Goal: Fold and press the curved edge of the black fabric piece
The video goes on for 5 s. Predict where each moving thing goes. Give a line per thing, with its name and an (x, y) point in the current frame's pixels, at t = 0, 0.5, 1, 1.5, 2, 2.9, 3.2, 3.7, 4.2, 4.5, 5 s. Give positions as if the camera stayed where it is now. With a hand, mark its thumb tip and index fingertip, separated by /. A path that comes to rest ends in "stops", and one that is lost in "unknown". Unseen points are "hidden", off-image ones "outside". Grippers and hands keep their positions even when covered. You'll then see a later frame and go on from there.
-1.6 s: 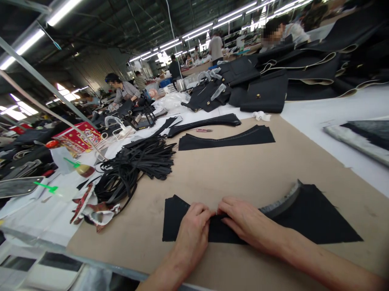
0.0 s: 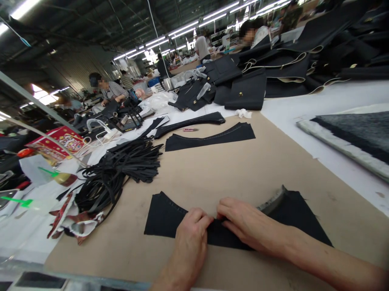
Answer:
black curved fabric piece: (225, 233) (227, 234) (229, 234) (232, 235) (221, 234) (221, 235) (238, 237) (241, 237) (238, 234) (236, 239) (238, 241)
left hand: (204, 223)/(217, 223) (202, 239)/(216, 223) (216, 227)/(226, 219) (219, 228)/(231, 225) (184, 222)/(192, 210) (191, 219)/(193, 207) (229, 231)/(244, 226) (236, 227)/(250, 226) (244, 247)/(255, 225) (243, 241)/(253, 229) (254, 233)/(269, 228)
right hand: (228, 222)/(224, 226) (231, 222)/(222, 216) (236, 221)/(231, 224) (239, 222)/(237, 226) (234, 222)/(239, 232) (241, 225)/(239, 227) (252, 224)/(250, 226) (261, 222)/(257, 225) (266, 222)/(265, 230) (266, 229)/(267, 230) (275, 229)/(267, 227)

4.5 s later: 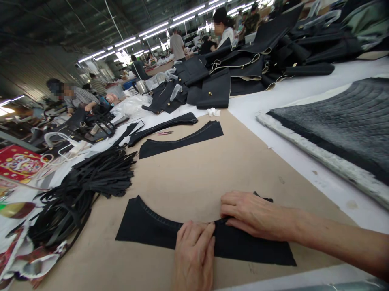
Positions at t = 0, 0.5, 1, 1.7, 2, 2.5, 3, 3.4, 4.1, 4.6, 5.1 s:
black curved fabric piece: (204, 238) (205, 240) (204, 239) (203, 239) (204, 240) (207, 238) (207, 238) (208, 238) (212, 239) stops
left hand: (210, 239)/(218, 225) (219, 229)/(232, 221) (223, 227)/(234, 221) (229, 224)/(232, 211) (234, 223)/(247, 218) (239, 226)/(247, 212) (239, 232)/(246, 213) (242, 224)/(249, 213) (248, 211)/(260, 207) (257, 230)/(258, 209) (255, 225)/(259, 204)
right hand: (230, 223)/(230, 224) (237, 221)/(230, 220) (241, 218)/(239, 222) (249, 218)/(238, 210) (251, 216)/(248, 214) (256, 210)/(251, 213) (258, 208)/(258, 213) (259, 207)/(257, 212) (263, 204)/(263, 206) (275, 203)/(263, 208) (283, 203)/(263, 205)

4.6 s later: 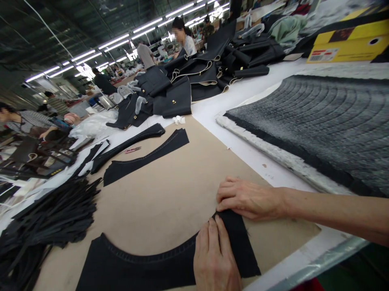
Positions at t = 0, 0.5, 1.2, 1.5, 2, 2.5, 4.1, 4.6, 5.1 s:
black curved fabric piece: (173, 268) (174, 272) (175, 267) (174, 266) (173, 268) (162, 282) outside (104, 254) (109, 207)
left hand: (218, 241)/(218, 218) (217, 235)/(219, 211) (221, 224)/(220, 207) (222, 225)/(221, 208) (228, 225)/(224, 206) (221, 224)/(218, 206) (169, 261)/(164, 241) unknown
right hand: (230, 207)/(221, 216) (237, 205)/(220, 212) (238, 198)/(222, 206) (238, 198)/(222, 206) (242, 200)/(227, 201) (249, 197)/(227, 197) unknown

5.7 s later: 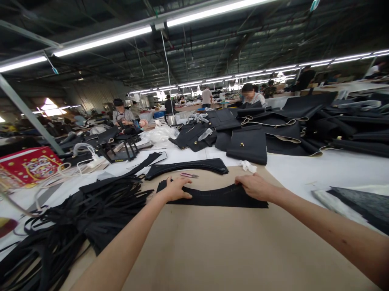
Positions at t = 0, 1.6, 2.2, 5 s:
black curved fabric piece: (213, 198) (258, 195) stops

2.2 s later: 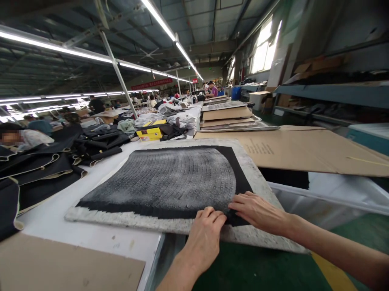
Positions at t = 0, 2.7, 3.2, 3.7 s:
black curved fabric piece: (239, 174) hidden hidden (69, 201)
left hand: (219, 225)/(230, 220) (237, 162)/(230, 161) unknown

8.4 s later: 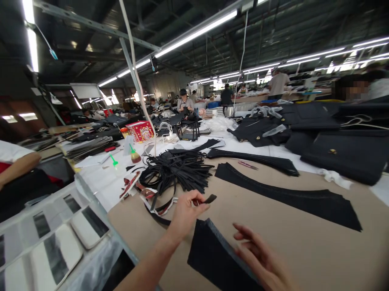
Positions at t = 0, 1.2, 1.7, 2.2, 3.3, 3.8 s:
thin black strip: (205, 201) hidden (361, 219) (304, 285) outside outside
left hand: (210, 207)/(207, 207) (166, 197)/(171, 189) (226, 207)/(229, 188) (248, 256)/(254, 263) outside outside

